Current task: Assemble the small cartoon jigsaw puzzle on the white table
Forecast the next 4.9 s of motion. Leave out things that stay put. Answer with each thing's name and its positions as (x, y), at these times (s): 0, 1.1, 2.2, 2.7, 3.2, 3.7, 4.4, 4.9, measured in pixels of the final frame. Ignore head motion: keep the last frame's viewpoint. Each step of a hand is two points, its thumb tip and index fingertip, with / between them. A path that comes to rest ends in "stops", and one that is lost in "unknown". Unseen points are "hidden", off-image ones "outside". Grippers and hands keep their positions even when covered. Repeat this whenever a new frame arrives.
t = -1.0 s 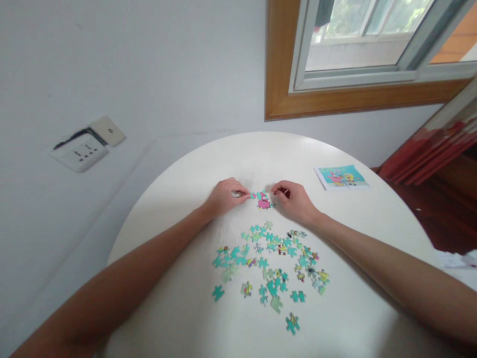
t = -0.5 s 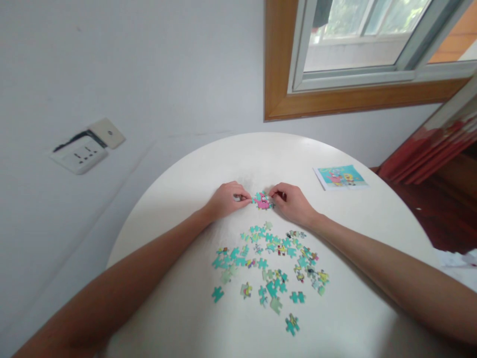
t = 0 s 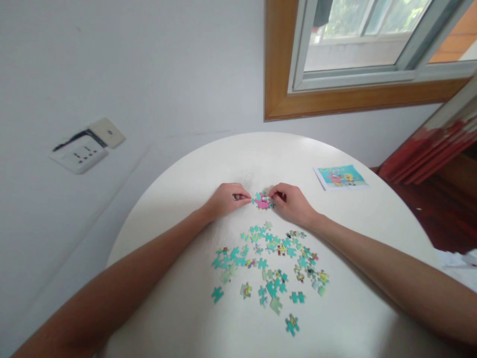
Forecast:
teal puzzle piece: (306, 252) (306, 252) (306, 252) (312, 254) (325, 259) (338, 265) (336, 261) (321, 232)
left hand: (251, 200)/(252, 200) (248, 200)/(259, 203) stops
right hand: (276, 198)/(268, 199) (283, 195)/(272, 196) (280, 198)/(274, 201) (320, 258)/(314, 267) (332, 259)/(324, 266) (341, 260)/(335, 268) (345, 258)/(337, 262) (322, 232)/(321, 236)

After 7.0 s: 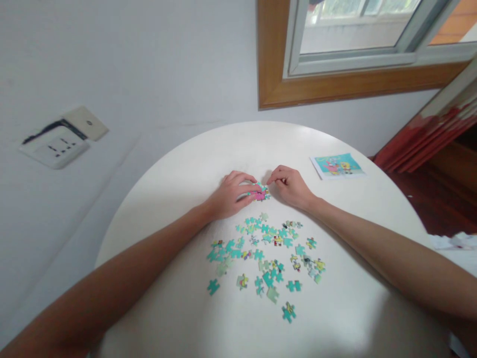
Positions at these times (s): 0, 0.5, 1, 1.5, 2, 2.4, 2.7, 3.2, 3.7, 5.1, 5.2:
left hand: (255, 197)/(262, 192) (256, 200)/(263, 193) (245, 186)/(256, 185) (245, 187)/(254, 184) (246, 187)/(253, 186) stops
right hand: (279, 181)/(266, 186) (279, 184)/(265, 188) (277, 184)/(263, 188) (282, 181)/(270, 182) (281, 181)/(271, 183) (281, 181)/(270, 183) (281, 181)/(271, 183) (281, 181)/(271, 183) (280, 181)/(270, 183) (253, 246)/(255, 246) (255, 246)/(256, 247)

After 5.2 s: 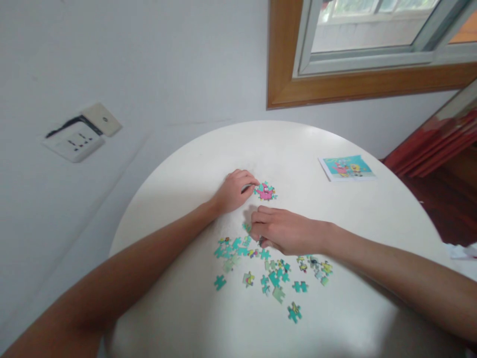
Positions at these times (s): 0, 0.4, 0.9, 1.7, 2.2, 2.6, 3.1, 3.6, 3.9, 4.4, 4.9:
teal and white patterned puzzle piece: (260, 241) (259, 243) (258, 232) (276, 188) (276, 189) (276, 190) (275, 186) (275, 186) (275, 186) (275, 186) hidden
puzzle piece with dark cartoon markings: (305, 226) (305, 226) (305, 226) (305, 226) (305, 226) (305, 226) (305, 226) (305, 226) (305, 226) (305, 226) (286, 216)
left hand: (253, 186)/(260, 187) (253, 186)/(260, 187) (255, 187)/(261, 187) (265, 209)/(275, 198) (266, 208)/(275, 198) (265, 208)/(273, 199) (266, 206)/(277, 195) (263, 199)/(271, 194) (263, 199)/(271, 190) stops
right hand: (262, 244)/(262, 246) (261, 242)/(258, 246) (259, 230)/(256, 236) (278, 184)/(275, 188) (279, 186)/(276, 190) (279, 186)/(276, 189) (283, 175)/(279, 178) (282, 175)/(278, 178) (282, 177)/(277, 179) (281, 178)/(277, 180) (281, 219)/(282, 226)

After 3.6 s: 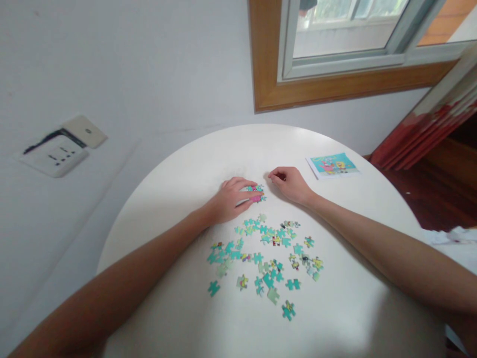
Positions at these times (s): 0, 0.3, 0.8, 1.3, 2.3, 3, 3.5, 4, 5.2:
puzzle piece with dark cartoon markings: (296, 225) (296, 225) (296, 225) (278, 216) (292, 208) (279, 199) (273, 198) (264, 200) (261, 196)
right hand: (272, 177)/(268, 180) (272, 178)/(268, 181) (271, 180)/(267, 182) (272, 220)/(273, 227) (301, 206)/(293, 210) (285, 199)/(279, 202) (276, 200)/(274, 201) (271, 208)/(263, 207) (272, 198)/(260, 203)

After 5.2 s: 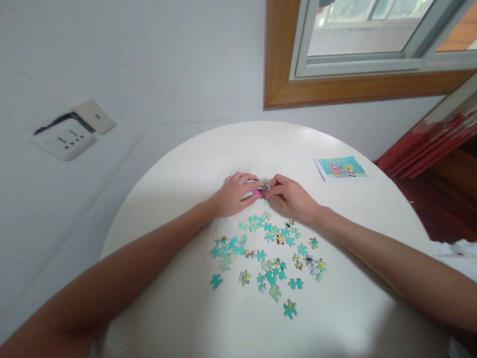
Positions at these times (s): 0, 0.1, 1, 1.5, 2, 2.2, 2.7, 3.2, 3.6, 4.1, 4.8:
right hand: (278, 196)/(266, 201) (278, 196)/(265, 201) (269, 201)/(271, 199) (273, 199)/(272, 199) (268, 204)/(265, 199) (267, 205)/(265, 198) (268, 204)/(266, 204) (273, 198)/(267, 202) (278, 196)/(267, 201) (265, 263)/(267, 274) (261, 277)/(257, 281)

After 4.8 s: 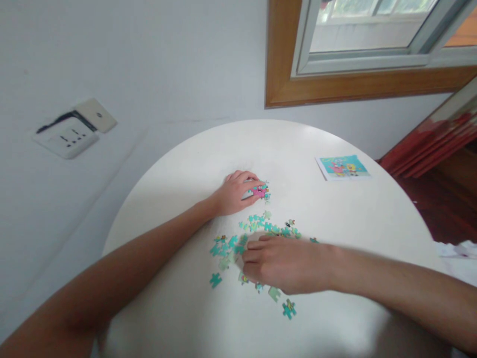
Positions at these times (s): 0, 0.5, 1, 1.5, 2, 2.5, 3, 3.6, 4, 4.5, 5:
teal puzzle piece: (259, 286) (262, 206) (271, 185) stops
pale green puzzle piece: (318, 275) (318, 275) (318, 275) (318, 275) (318, 275) (318, 275) (318, 275) (318, 275) (316, 283) (296, 206) (267, 171)
right hand: (260, 276)/(256, 281) (265, 210)/(267, 212) (274, 183)/(271, 185) (273, 185)/(270, 187) (275, 184)/(272, 185) (275, 183)/(273, 184) (275, 180)/(272, 181) (322, 279)/(315, 280) (329, 290)/(318, 293) (301, 208)/(300, 209) (269, 170)/(268, 171)

